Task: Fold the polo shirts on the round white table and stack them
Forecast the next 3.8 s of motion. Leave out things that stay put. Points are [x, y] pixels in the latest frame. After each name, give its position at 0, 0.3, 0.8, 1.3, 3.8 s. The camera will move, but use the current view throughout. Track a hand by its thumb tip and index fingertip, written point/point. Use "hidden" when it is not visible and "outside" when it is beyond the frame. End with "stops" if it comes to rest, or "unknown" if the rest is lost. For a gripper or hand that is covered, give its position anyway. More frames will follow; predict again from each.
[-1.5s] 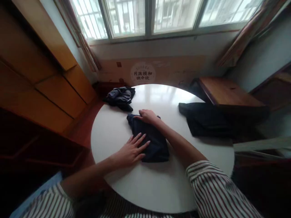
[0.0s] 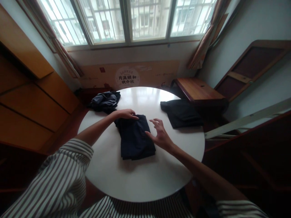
folded navy polo shirt: [135, 137] [139, 130] [179, 107] [183, 109] [181, 110]
gray polo shirt with black collar: [105, 99] [105, 99] [105, 99] [105, 99] [140, 118]
left hand: [138, 119]/[134, 119] [141, 111]/[139, 112] [177, 88]/[171, 91] [187, 117]/[187, 111] [131, 117]/[133, 118]
right hand: [145, 132]/[147, 121] [149, 132]/[146, 131] [189, 111]/[187, 102] [193, 105]/[194, 101] [144, 117]/[143, 114]

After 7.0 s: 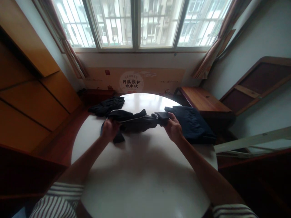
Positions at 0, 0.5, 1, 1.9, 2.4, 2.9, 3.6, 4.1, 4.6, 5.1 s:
gray polo shirt with black collar: [135, 123] [135, 140] [140, 132] [145, 144] [143, 131] [143, 128] [141, 128] [139, 132] [138, 142] [142, 151]
left hand: [118, 115]/[119, 115] [130, 127]/[136, 126] [133, 142]/[126, 150] [87, 101]/[101, 106] [125, 111]/[123, 110] [140, 158]/[141, 156] [130, 153]/[127, 150] [88, 133]/[90, 143] [111, 145]/[106, 137] [98, 163]/[92, 166]
right hand: [166, 119]/[166, 115] [148, 136]/[148, 122] [151, 130]/[148, 125] [216, 108]/[223, 97] [157, 119]/[159, 117] [149, 153]/[141, 143] [152, 158]/[151, 157] [186, 155]/[185, 159] [165, 168]/[161, 160] [186, 183]/[184, 185]

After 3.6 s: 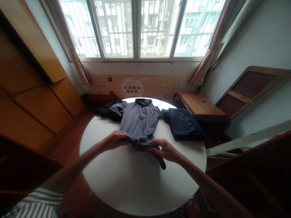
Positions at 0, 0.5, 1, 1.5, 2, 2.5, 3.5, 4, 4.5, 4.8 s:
gray polo shirt with black collar: [140, 125] [138, 127] [138, 139] [141, 146] [142, 148] [141, 146] [141, 156] [139, 148] [143, 144] [143, 146]
left hand: [131, 144]/[129, 143] [97, 127]/[98, 136] [114, 141]/[109, 135] [103, 155]/[98, 159] [130, 108]/[129, 105] [122, 105]/[121, 104] [125, 130]/[125, 124] [121, 108]/[124, 105] [131, 140]/[136, 137] [121, 165]/[126, 149]
right hand: [150, 149]/[149, 149] [176, 144]/[176, 149] [161, 160]/[157, 153] [178, 172]/[177, 173] [147, 115]/[148, 112] [145, 108]/[145, 106] [154, 132]/[148, 134] [151, 114]/[151, 116] [153, 146]/[149, 142] [163, 177]/[160, 171]

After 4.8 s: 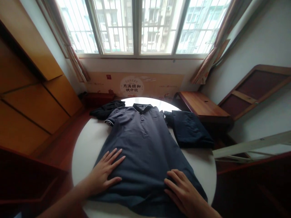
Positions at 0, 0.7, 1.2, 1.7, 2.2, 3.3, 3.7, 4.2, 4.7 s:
left hand: [119, 178]/[125, 158] [145, 118]/[144, 113] unknown
right hand: [168, 194]/[163, 186] [155, 121]/[154, 116] [151, 115]/[154, 115] [170, 100]/[169, 99] [177, 149]/[177, 145] [163, 126]/[162, 125] [150, 109]/[147, 107] [145, 111]/[143, 109] [149, 119]/[147, 114]

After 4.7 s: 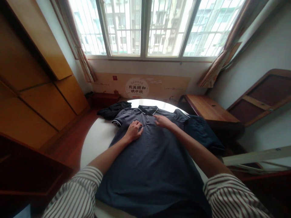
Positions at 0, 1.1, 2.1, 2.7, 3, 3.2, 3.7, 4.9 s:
gray polo shirt with black collar: [148, 157] [149, 158] [147, 154] [148, 157] [149, 151] [148, 148] [154, 147] [149, 154]
left hand: [143, 128]/[142, 127] [112, 106]/[112, 105] [101, 198]/[111, 199] [147, 126]/[147, 121] [148, 120]/[147, 115] unknown
right hand: [155, 121]/[153, 116] [188, 121]/[189, 114] [198, 215]/[190, 215] [148, 131]/[149, 124] [148, 123]/[148, 118] [148, 121]/[148, 116] [147, 177]/[143, 155] [210, 210]/[201, 194]

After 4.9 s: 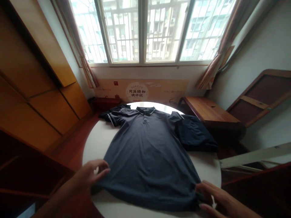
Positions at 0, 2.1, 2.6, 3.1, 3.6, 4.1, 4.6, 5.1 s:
left hand: [107, 170]/[108, 170] [159, 138]/[166, 133] [159, 137]/[164, 135] stops
right hand: [203, 203]/[195, 187] [170, 108]/[171, 110] [172, 118]/[168, 115] unknown

